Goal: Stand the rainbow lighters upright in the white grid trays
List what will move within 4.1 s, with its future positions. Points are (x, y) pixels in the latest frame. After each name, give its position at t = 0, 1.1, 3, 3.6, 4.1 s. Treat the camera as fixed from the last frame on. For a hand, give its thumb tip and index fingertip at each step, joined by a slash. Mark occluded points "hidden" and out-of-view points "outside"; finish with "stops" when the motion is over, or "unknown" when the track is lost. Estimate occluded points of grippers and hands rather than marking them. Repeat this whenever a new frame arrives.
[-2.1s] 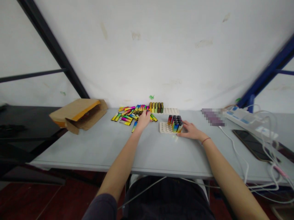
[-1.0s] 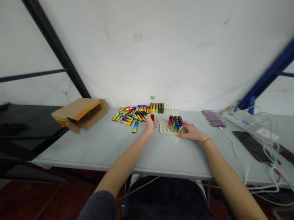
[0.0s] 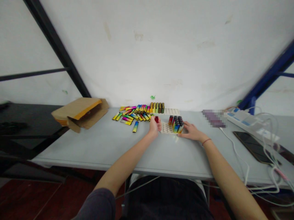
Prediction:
red-topped rainbow lighter: (157, 120) (170, 121) stops
blue-topped rainbow lighter: (136, 126) (136, 126) (140, 126) (158, 119) (155, 120)
left hand: (155, 114)/(157, 121) (171, 122)/(173, 120) (144, 121)/(143, 123) (160, 112)/(159, 117) (152, 110)/(157, 119)

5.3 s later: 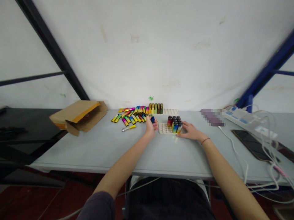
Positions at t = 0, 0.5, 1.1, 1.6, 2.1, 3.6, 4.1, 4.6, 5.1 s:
blue-topped rainbow lighter: (153, 120) (162, 121) (168, 123) stops
gold rainbow lighter: (129, 128) (129, 128) (129, 128) (129, 128) (129, 128) (147, 119) (152, 122) stops
left hand: (150, 113)/(154, 121) (166, 120)/(165, 120) (171, 126)/(170, 121) (169, 124)/(171, 121) (131, 123)/(130, 125) (153, 119)/(152, 120) (154, 116)/(152, 117) (151, 113)/(153, 121) (150, 115)/(152, 121)

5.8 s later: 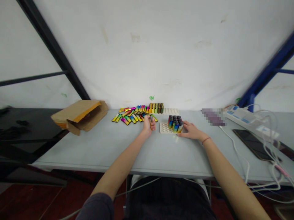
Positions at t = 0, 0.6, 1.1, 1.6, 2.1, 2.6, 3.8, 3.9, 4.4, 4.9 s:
gold rainbow lighter: (151, 121) (155, 121) (168, 124) (170, 126) stops
left hand: (149, 115)/(151, 120) (157, 114)/(156, 119) (170, 125)/(171, 124) (171, 126)/(172, 122) (154, 121)/(155, 121) (155, 122)/(157, 120) (161, 116)/(159, 119) (162, 116)/(160, 119) (155, 114)/(156, 122) (150, 114)/(152, 121)

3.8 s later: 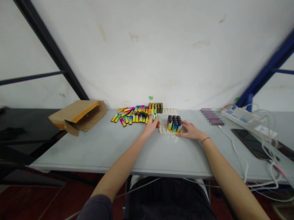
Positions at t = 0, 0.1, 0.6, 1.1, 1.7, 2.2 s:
green-topped rainbow lighter: (155, 117) (156, 119) (154, 122) (152, 119) (151, 119) (166, 121)
left hand: (161, 116)/(158, 119) (162, 116)/(159, 119) (154, 114)/(155, 122) (150, 114)/(152, 121) (149, 113)/(151, 121) (168, 122)/(167, 120)

